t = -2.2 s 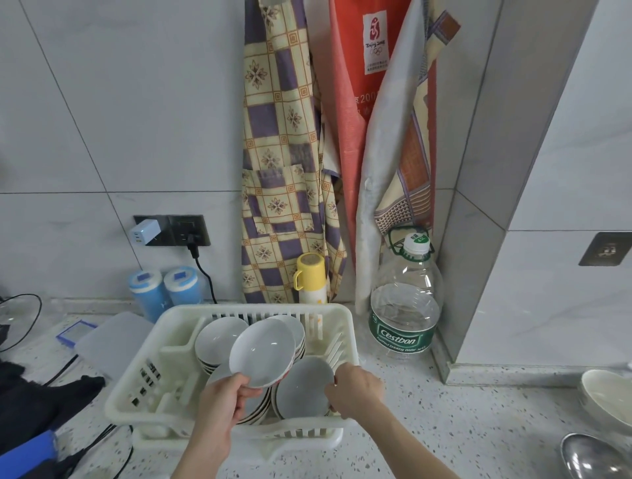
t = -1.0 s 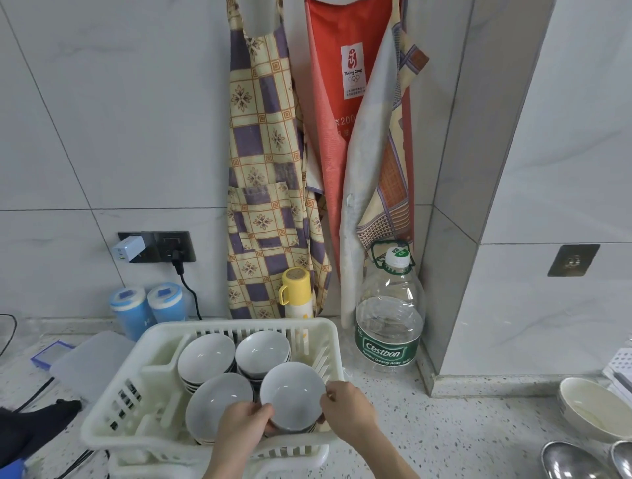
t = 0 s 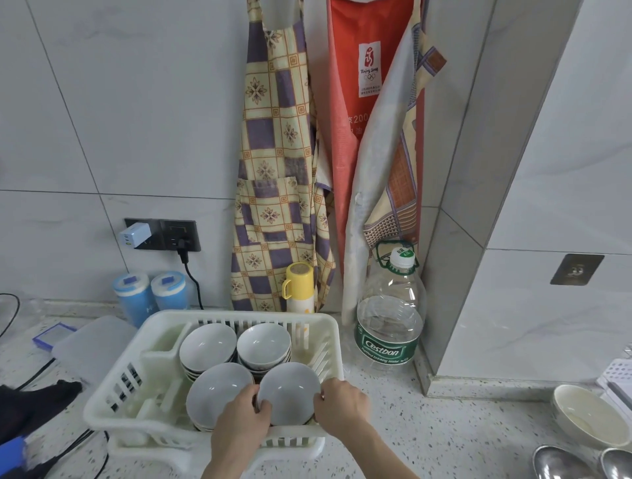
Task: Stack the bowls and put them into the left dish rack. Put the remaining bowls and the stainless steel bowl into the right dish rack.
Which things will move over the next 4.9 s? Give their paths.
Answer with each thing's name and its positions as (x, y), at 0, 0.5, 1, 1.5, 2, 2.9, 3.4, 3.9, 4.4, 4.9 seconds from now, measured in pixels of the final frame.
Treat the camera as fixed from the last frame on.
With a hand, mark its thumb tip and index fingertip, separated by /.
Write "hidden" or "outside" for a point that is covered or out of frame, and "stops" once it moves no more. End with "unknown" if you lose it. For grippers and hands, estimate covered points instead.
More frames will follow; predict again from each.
left hand: (263, 398)/(266, 389) (274, 416)/(263, 399) outside/(330, 460) outside outside outside outside outside outside outside/(630, 390)
right hand: (321, 387)/(325, 393) (326, 391)/(325, 381) (427, 458)/(414, 451) outside outside outside outside outside outside outside

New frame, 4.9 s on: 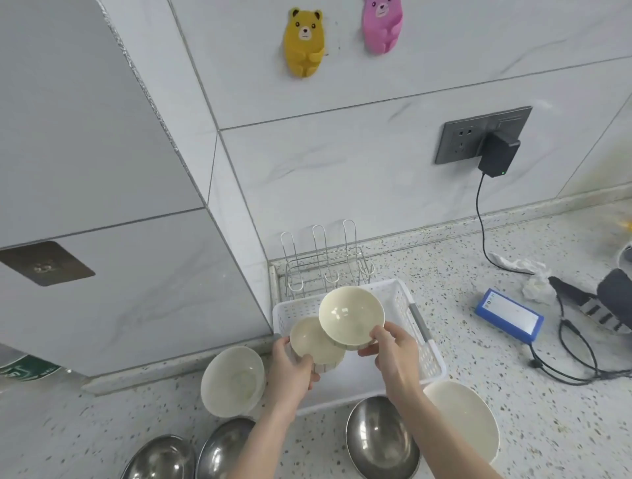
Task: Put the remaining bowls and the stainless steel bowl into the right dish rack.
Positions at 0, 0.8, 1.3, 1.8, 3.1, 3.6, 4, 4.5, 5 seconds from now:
cream patterned bowl: (352, 316) (328, 318) (312, 323) stops
off-white bowl: (233, 381) (233, 381) (233, 381) (233, 381) (233, 381) (235, 377) (236, 376) (219, 370) (305, 356)
off-white bowl: (462, 421) (462, 421) (462, 421) (462, 421) (462, 421) (462, 421) (462, 421) (456, 421) (490, 422)
left hand: (305, 357)/(294, 337) (298, 359)/(281, 332) (278, 342)/(266, 330) (284, 343)/(279, 324) (216, 420)/(222, 417) (217, 396)/(212, 394) (210, 402)/(217, 395) (193, 401)/(199, 391) (285, 392)/(292, 384)
right hand: (374, 333)/(364, 328) (351, 334)/(336, 332) (337, 330)/(335, 342) (333, 337)/(331, 338) (351, 377)/(343, 371) (390, 432)/(380, 431) (405, 475)/(395, 472) (458, 461)/(457, 468) (498, 465)/(493, 466)

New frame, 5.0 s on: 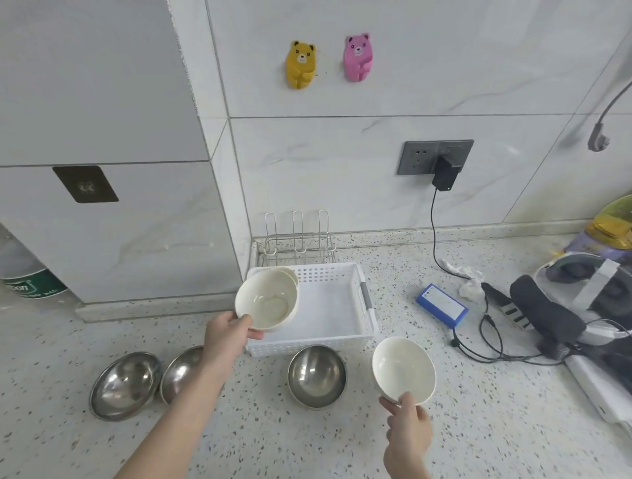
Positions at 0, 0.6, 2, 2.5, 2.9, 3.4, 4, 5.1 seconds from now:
off-white bowl: (267, 299) (333, 297) (333, 307) stops
off-white bowl: (404, 371) (407, 299) (332, 285) stops
stainless steel bowl: (125, 385) (125, 385) (125, 385) (125, 385) (125, 385) (125, 385) (125, 385) (142, 358)
stainless steel bowl: (182, 373) (182, 373) (182, 373) (182, 373) (182, 373) (182, 373) (182, 373) (192, 357)
left hand: (246, 322)/(252, 318) (320, 309)/(322, 311) (312, 287)/(314, 288) (324, 293)/(325, 293) (324, 293)/(320, 293) (285, 305)/(294, 306) (96, 422)/(113, 430) (121, 384)/(114, 371)
right hand: (401, 399)/(399, 401) (422, 318)/(418, 310) (349, 284)/(348, 281) (347, 292)/(350, 286) (344, 291)/(356, 271) (338, 300)/(336, 289) (228, 387)/(235, 377) (222, 372)/(236, 347)

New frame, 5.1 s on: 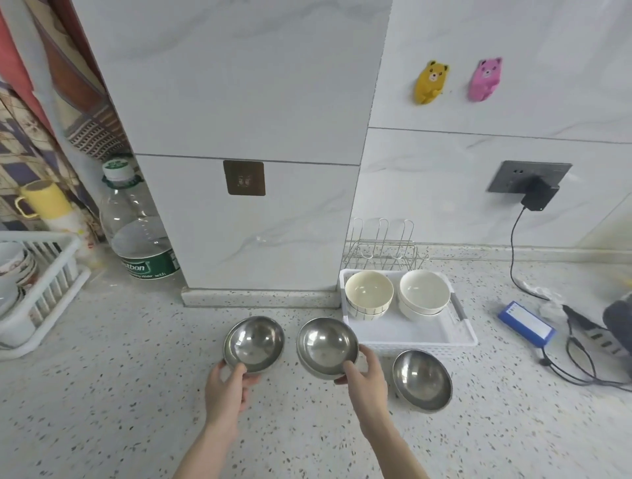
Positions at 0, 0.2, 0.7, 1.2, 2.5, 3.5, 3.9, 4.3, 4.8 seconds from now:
stainless steel bowl: (254, 345) (287, 333) (369, 328) (376, 325) (388, 325) (382, 326) (395, 327) (389, 328) (389, 328)
stainless steel bowl: (327, 348) (365, 319) (450, 327) (447, 323) (463, 323) stops
left hand: (244, 367)/(231, 354) (276, 349)/(266, 340) (356, 337)/(355, 337) (364, 329)/(366, 336) (368, 316)/(368, 323) (362, 317)/(358, 331) (379, 318)/(380, 337) (403, 387)/(396, 383) (394, 383)/(399, 386)
right hand: (345, 365)/(354, 342) (382, 342)/(390, 315) (473, 324)/(464, 331) (469, 312)/(464, 316) (415, 313)/(411, 300) (396, 331)/(391, 328) (437, 345)/(430, 334) (450, 392)/(451, 379) (452, 376)/(453, 351)

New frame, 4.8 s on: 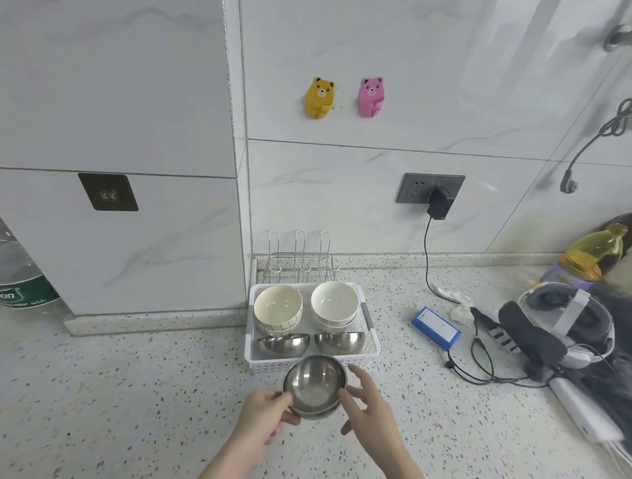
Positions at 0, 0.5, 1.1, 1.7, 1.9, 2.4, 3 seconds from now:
stainless steel bowl: (315, 386) (303, 364) (304, 325) (291, 303) (286, 305) (285, 313) (284, 324)
left hand: (287, 403)/(292, 406) (276, 375)/(279, 380) (278, 319)/(279, 310) (278, 301)/(270, 294) (275, 298)/(266, 296) (274, 313)/(268, 306) (278, 326)/(275, 318)
right hand: (338, 390)/(343, 363) (315, 389)/(319, 355) (318, 340)/(327, 323) (307, 290)/(309, 302) (303, 288)/(305, 308) (296, 298)/(300, 312) (287, 322)/(299, 319)

